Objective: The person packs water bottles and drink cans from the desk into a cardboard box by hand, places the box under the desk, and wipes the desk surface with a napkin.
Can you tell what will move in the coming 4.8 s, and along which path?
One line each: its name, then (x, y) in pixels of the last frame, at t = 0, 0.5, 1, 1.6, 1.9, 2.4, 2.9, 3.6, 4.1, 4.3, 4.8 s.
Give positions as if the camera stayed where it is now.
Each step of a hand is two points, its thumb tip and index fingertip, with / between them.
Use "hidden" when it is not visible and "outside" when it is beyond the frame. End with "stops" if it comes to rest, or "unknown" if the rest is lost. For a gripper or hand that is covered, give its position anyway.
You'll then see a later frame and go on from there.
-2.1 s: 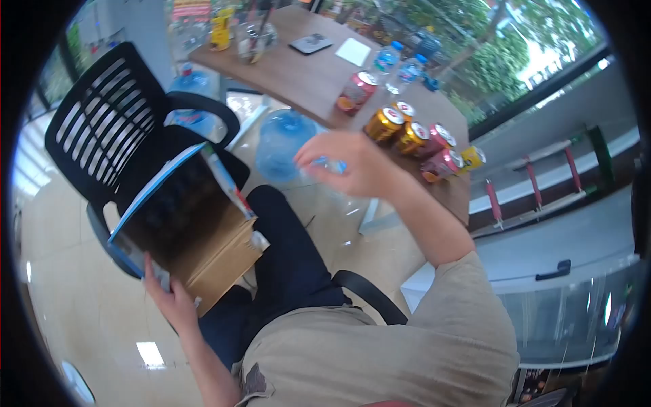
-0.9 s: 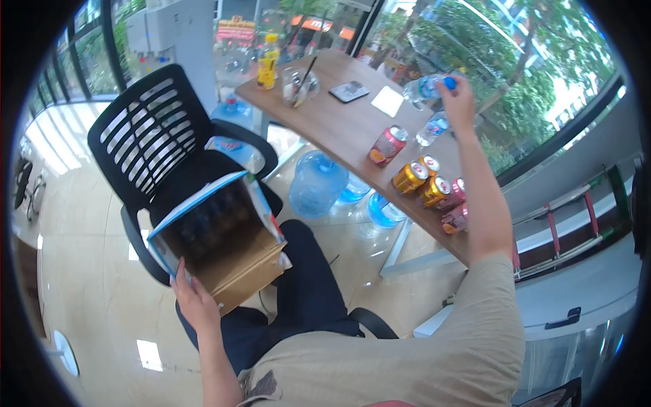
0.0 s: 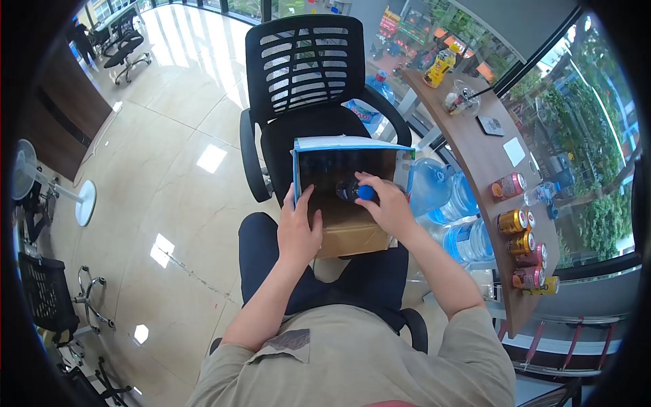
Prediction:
open cardboard box: (351, 196) (351, 195) (351, 195) (346, 189) (354, 180) (352, 186) (352, 186) (354, 189) (350, 191) (350, 192) (347, 196)
small water bottle with blue cap: (542, 193) (542, 193) (542, 193) (542, 193) (542, 193) (542, 193) (545, 197) (486, 293) (358, 328) (359, 316) hidden
left hand: (316, 212)/(311, 185) (321, 221)/(317, 198) (320, 220)/(314, 197) (318, 207)/(311, 182) (320, 198)/(316, 175) (314, 208)/(311, 184) (312, 209)/(309, 184) (316, 210)/(311, 185) (316, 211)/(312, 186) (316, 213)/(311, 186) (320, 216)/(313, 193)
right hand: (360, 201)/(363, 185) (343, 159)/(350, 141) (337, 150)/(337, 139) (387, 222)/(382, 201) (546, 213)/(542, 205) (543, 184)/(562, 178) (553, 190)/(559, 194) (523, 262)/(504, 255) (376, 299)/(331, 284) (367, 314)/(336, 268) (334, 170)/(349, 148)

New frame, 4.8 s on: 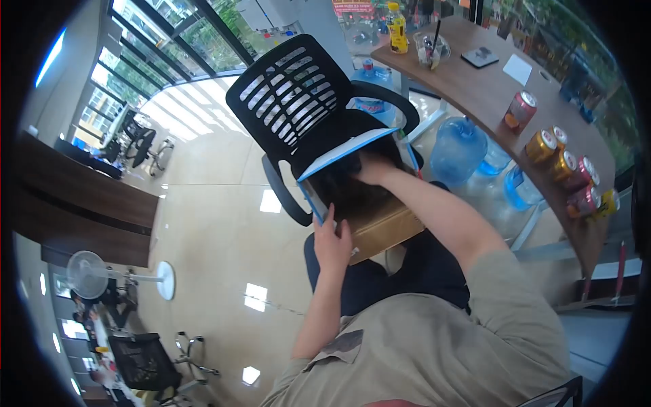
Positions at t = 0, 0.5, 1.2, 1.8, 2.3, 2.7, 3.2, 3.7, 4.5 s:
open cardboard box: (361, 195) (364, 191) (362, 190) (329, 166) (348, 155) (345, 160) (361, 193) (358, 202) (364, 197)
pink drink can: (583, 201) (583, 201) (583, 201) (583, 201) (583, 201) (587, 200) (503, 196) (348, 196) (343, 188)
left hand: (343, 222)/(330, 204) (351, 220)/(331, 200) (340, 219)/(320, 198) (313, 191)/(302, 178) (313, 184)/(306, 163) (319, 189)/(309, 169) (339, 223)/(320, 196) (349, 240)/(325, 215) (346, 234)/(322, 207)
right hand: (349, 175)/(355, 149) (365, 151)/(371, 138) (386, 198)/(380, 187) (465, 189)/(462, 176) (585, 203)/(587, 200) (576, 190)/(595, 202) (487, 199)/(504, 179) (334, 207)/(338, 195) (360, 232)/(352, 223)

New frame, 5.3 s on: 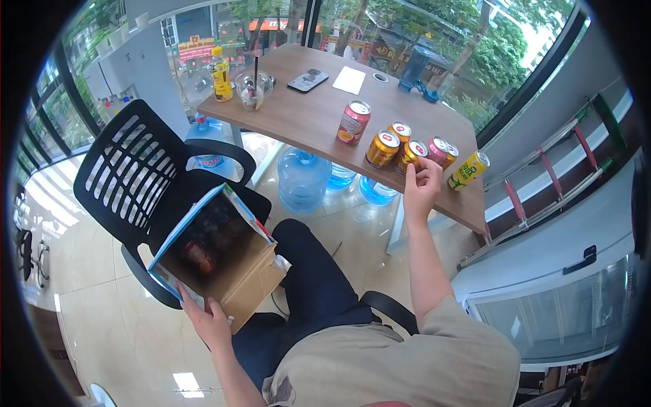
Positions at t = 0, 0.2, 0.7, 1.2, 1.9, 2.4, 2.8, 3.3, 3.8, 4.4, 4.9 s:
open cardboard box: (217, 256) (220, 258) (219, 255) (218, 253) (216, 266) (219, 266) (224, 265) (223, 264) (222, 268) stops
pink drink can: (435, 154) (435, 154) (439, 159) (442, 177) (226, 267) (225, 252) (219, 253) (208, 256) stops
pink drink can: (353, 122) (353, 122) (353, 122) (353, 122) (353, 122) (353, 122) (353, 122) (353, 122) (353, 123) (319, 166) (221, 251)
left hand: (207, 301)/(179, 282) (210, 302)/(182, 284) (207, 299)/(179, 280) (208, 297)/(180, 279) (213, 304)/(182, 286) (225, 307)/(192, 288) (230, 309)/(192, 292) (227, 306)/(190, 290) (223, 304)/(184, 290) stops
right hand: (409, 166)/(418, 160) (430, 166)/(444, 161) (430, 160)/(449, 156) (442, 174)/(460, 181) (207, 257)/(213, 243) (199, 240)/(199, 222) (193, 264)/(191, 244) (254, 272)/(246, 262) (350, 115)/(355, 93) (309, 189)/(318, 138) (220, 268)/(206, 244)

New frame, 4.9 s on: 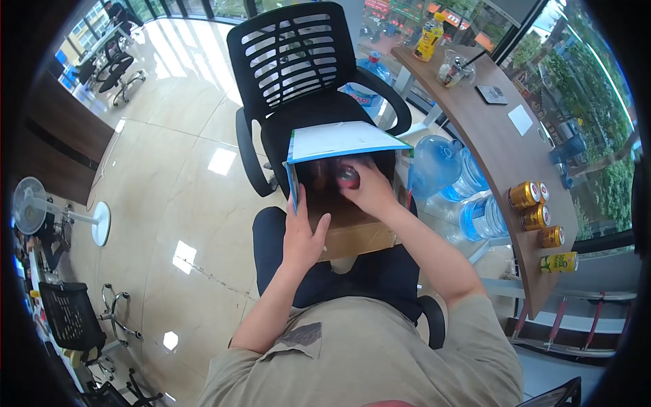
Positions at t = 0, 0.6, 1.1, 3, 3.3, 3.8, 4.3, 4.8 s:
open cardboard box: (347, 191) (346, 192) (347, 190) hidden (353, 181) (347, 180) stops
pink drink can: (349, 176) (357, 174) (353, 179) hidden hidden (362, 159) stops
tall yellow-green drink can: (558, 263) (558, 263) (558, 263) hidden (445, 216) (350, 162) (369, 144) (359, 140)
left hand: (326, 216)/(300, 184) (311, 231)/(305, 189) (314, 232)/(305, 192) unknown
right hand: (344, 189)/(348, 161) (346, 151)/(353, 136) (336, 186)/(339, 160) unknown

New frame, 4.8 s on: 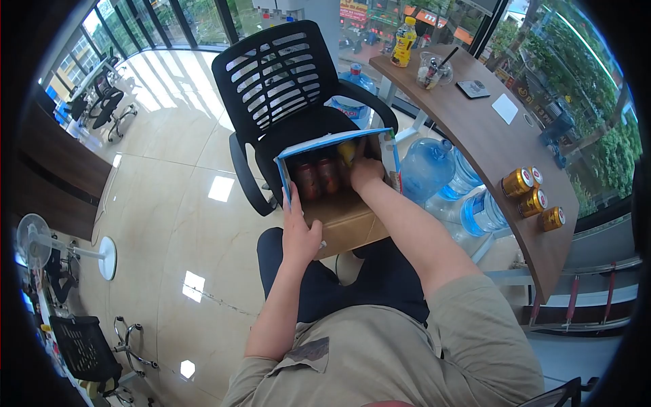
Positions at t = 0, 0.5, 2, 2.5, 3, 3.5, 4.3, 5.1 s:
tall yellow-green drink can: (348, 154) (358, 151) (360, 161) stops
left hand: (313, 221)/(291, 182) (311, 221)/(294, 181) (298, 218)/(295, 185) (294, 219)/(290, 186) (292, 218)/(289, 184) stops
right hand: (341, 165)/(366, 138) (357, 163)/(372, 136) (340, 204)/(359, 202) (340, 203)/(353, 197) (319, 208)/(324, 192) (311, 200)/(306, 178) unknown

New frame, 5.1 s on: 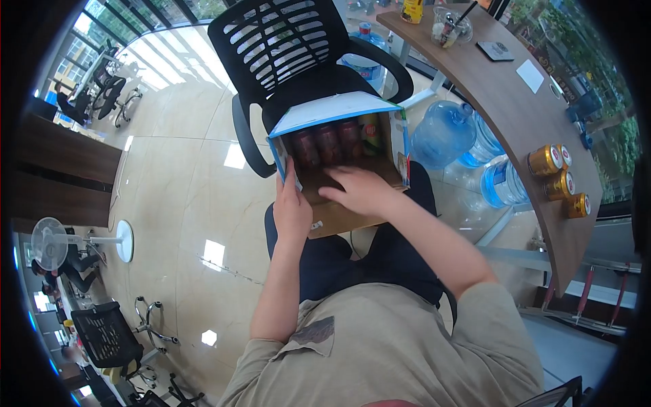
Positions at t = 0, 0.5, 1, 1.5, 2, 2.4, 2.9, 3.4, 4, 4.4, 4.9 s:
open cardboard box: (340, 163) (335, 151) (329, 137) (334, 142) (331, 146) (332, 148) (335, 151) (337, 152) (342, 137) (339, 152) (325, 165)
short gold drink can: (558, 185) (558, 185) (558, 185) (558, 185) (560, 202) (459, 193) (314, 148) (306, 153) (363, 141) stops
left hand: (293, 189)/(288, 157) (287, 172)/(282, 140) (281, 164)/(281, 135) (289, 163)/(284, 137) (287, 162)/(281, 136) (289, 166)/(278, 133) (293, 180)/(280, 142) (295, 178)/(284, 141) (265, 159)/(246, 143) (268, 142)/(250, 140) (260, 176)/(246, 175)
right hand: (325, 190)/(333, 172) (425, 215)/(428, 199) (422, 220)/(424, 210) (566, 203)/(584, 207) (549, 195)/(572, 197) (442, 207)/(473, 175) (308, 156)/(309, 124) (312, 168)/(320, 142) (398, 136)/(396, 138) (398, 155)/(402, 148) (397, 163)/(404, 151)

